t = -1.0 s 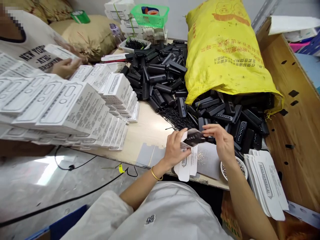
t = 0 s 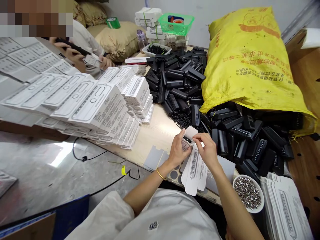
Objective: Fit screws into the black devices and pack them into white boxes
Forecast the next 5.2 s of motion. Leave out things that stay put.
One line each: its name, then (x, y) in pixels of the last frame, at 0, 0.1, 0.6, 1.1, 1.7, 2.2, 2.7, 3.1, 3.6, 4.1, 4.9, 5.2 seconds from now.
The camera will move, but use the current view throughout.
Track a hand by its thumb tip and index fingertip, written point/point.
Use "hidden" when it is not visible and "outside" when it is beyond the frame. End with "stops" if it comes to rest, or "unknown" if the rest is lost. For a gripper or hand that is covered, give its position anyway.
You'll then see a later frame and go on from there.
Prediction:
white printed box: (187, 140) (187, 140) (186, 147) (175, 137) (160, 137) stops
white printed box: hidden hidden hidden hidden (216, 172) (216, 172) (216, 172) (216, 172) (216, 172) (216, 172) (196, 161) (217, 160)
black plastic device: hidden hidden hidden hidden hidden (214, 132) (210, 145) (208, 147) (208, 147) (246, 182) (222, 169) (222, 169)
left hand: (189, 146)/(185, 130) (189, 147)/(187, 134) (191, 150)/(183, 134) (178, 141)/(173, 130) (218, 139)/(212, 123) (214, 132)/(212, 130) (208, 138)/(209, 139) (206, 140)/(207, 141) (209, 142)/(204, 140) (233, 174)/(232, 165) (194, 161)/(196, 142) (218, 164)/(217, 151)
right hand: (197, 137)/(197, 136) (194, 138)/(196, 134) (189, 145)/(186, 141) (203, 158)/(202, 148) (244, 181)/(241, 183) (206, 168)/(206, 169) (225, 161)/(225, 161) (220, 161)/(221, 162) (219, 160)/(217, 163) (253, 177)/(255, 175) (199, 149)/(201, 148) (220, 145)/(224, 149)

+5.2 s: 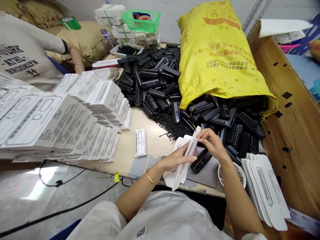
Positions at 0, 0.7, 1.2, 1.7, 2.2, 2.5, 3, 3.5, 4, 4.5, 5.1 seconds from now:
white printed box: (186, 157) (198, 165) (195, 166) (211, 164) (191, 145) (196, 145) (199, 148) (201, 149) (205, 147) (213, 154) (217, 155)
black plastic device: (201, 161) hidden hidden hidden (203, 161) (239, 147) (197, 145) (198, 147) (203, 146) (209, 151) hidden
thin black stick tool: hidden hidden hidden hidden hidden hidden hidden hidden (221, 130) (219, 153) hidden
left hand: (197, 158)/(196, 145) (198, 147)/(191, 134) (201, 149)/(188, 131) (205, 165)/(205, 145) (198, 151)/(188, 132) (195, 154)/(193, 134) (202, 157)/(194, 138) (206, 157)/(194, 138) (208, 156)/(199, 136) (211, 161)/(209, 139) (215, 165)/(212, 144)
right hand: (198, 139)/(203, 142) (204, 140)/(202, 138) (204, 139)/(199, 139) (213, 139)/(210, 140) (202, 162)/(195, 163) (229, 148)/(247, 132) (218, 143)/(214, 145) (194, 136)/(193, 138) (226, 130)/(223, 132) (237, 151)/(230, 155) (216, 148)/(215, 143)

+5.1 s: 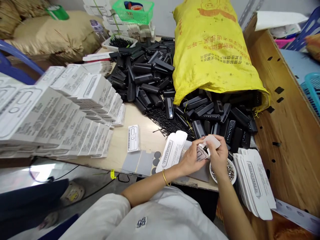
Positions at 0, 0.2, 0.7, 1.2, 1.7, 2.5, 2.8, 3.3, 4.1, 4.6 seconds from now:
white printed box: (133, 138) (133, 138) (133, 138) (121, 139) stops
white printed box: (205, 149) (200, 149) (197, 151) (134, 143) stops
black plastic device: (198, 129) (198, 129) (198, 129) (198, 129) (205, 132) (188, 144) (186, 144) (189, 145) (194, 146) (188, 160)
left hand: (207, 160)/(204, 139) (206, 159)/(201, 135) (201, 155)/(194, 136) (143, 136)/(134, 125) (202, 131)/(209, 131) (187, 137)/(188, 138) (188, 138)/(186, 137) (190, 137)/(189, 137) (201, 147)/(197, 137) (173, 157)/(170, 133)
right hand: (207, 143)/(207, 138) (204, 148)/(203, 144) (206, 151)/(201, 144) (222, 157)/(219, 155) (221, 162)/(222, 165) (202, 153)/(201, 153) (202, 154)/(199, 153) (204, 157)/(201, 158) (218, 151)/(215, 152) (182, 144)/(183, 141)

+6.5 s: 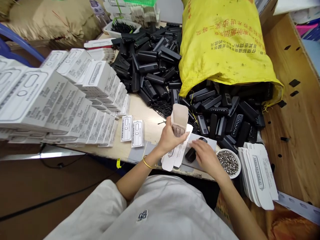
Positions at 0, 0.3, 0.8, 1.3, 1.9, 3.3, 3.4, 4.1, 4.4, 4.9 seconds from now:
white printed box: (137, 133) (137, 133) (137, 133) (137, 133) (137, 133) (135, 132) (136, 133) (125, 139) stops
white printed box: hidden (185, 132) (181, 135) (176, 127) (209, 140) (148, 133) (148, 131) (136, 138) stops
black plastic device: (194, 152) (201, 154) (189, 126) hidden hidden hidden hidden hidden hidden hidden
black plastic device: (174, 97) (174, 97) (174, 97) (174, 97) (174, 97) (174, 97) (174, 97) (174, 97) (176, 96) (191, 129)
right hand: (196, 150)/(188, 144) (202, 156)/(192, 155) (198, 121)/(197, 115) (195, 115)/(196, 119) (215, 138)/(221, 126) (220, 142)/(218, 140) (218, 142)/(216, 140) (219, 153)/(219, 156) (221, 154)/(219, 156) (218, 150)/(219, 150)

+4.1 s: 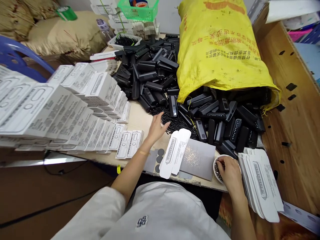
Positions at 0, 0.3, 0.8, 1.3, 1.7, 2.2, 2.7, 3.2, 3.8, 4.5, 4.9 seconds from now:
white printed box: (171, 153) (171, 153) (171, 153) (171, 153) (171, 153) (171, 153) (171, 153) (174, 152) (177, 164) (185, 163) (190, 160)
black plastic device: (173, 106) (174, 102) (187, 135) (189, 141) (189, 141) (192, 142) (203, 163) (191, 168) (191, 168) (191, 168) (195, 160)
left hand: (167, 121)/(162, 111) (177, 109)/(168, 98) (190, 132)/(187, 129) (186, 132)/(187, 134) (186, 132)/(187, 134) (190, 137)/(188, 135) (205, 157)/(203, 141) (177, 155)/(175, 136) (182, 150)/(191, 149) (192, 153)/(184, 132) (192, 149)/(190, 133)
right hand: (218, 159)/(218, 162) (220, 160)/(219, 162) (217, 156)/(217, 157) (203, 152)/(202, 150) (204, 152)/(201, 152) (204, 155)/(204, 154) (212, 150)/(211, 150) (186, 142)/(188, 140) (193, 141)/(199, 141) (192, 136)/(191, 139) (202, 135)/(200, 137)

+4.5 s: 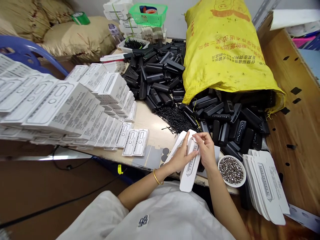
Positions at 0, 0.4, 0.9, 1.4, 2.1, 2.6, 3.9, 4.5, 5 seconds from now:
white printed box: (191, 161) (196, 158) (187, 141) (180, 145) (168, 130) (205, 143) (212, 152) (170, 137) (152, 140)
black plastic device: (202, 165) (203, 158) (204, 152) (195, 143) (165, 127) hidden hidden hidden hidden
left hand: (198, 151)/(189, 132) (198, 147)/(195, 132) (189, 146)/(185, 134) (181, 156)/(187, 141) (175, 134)/(169, 125) (207, 151)/(207, 132) (217, 158)/(216, 138) (178, 140)/(171, 131) (156, 144)/(148, 131)
right hand: (198, 135)/(196, 138) (208, 135)/(205, 137) (201, 157)/(205, 147) (200, 152)/(191, 147) (189, 124)/(188, 126) (219, 145)/(209, 148) (218, 148)/(216, 144) (223, 150)/(222, 144) (216, 149)/(213, 147)

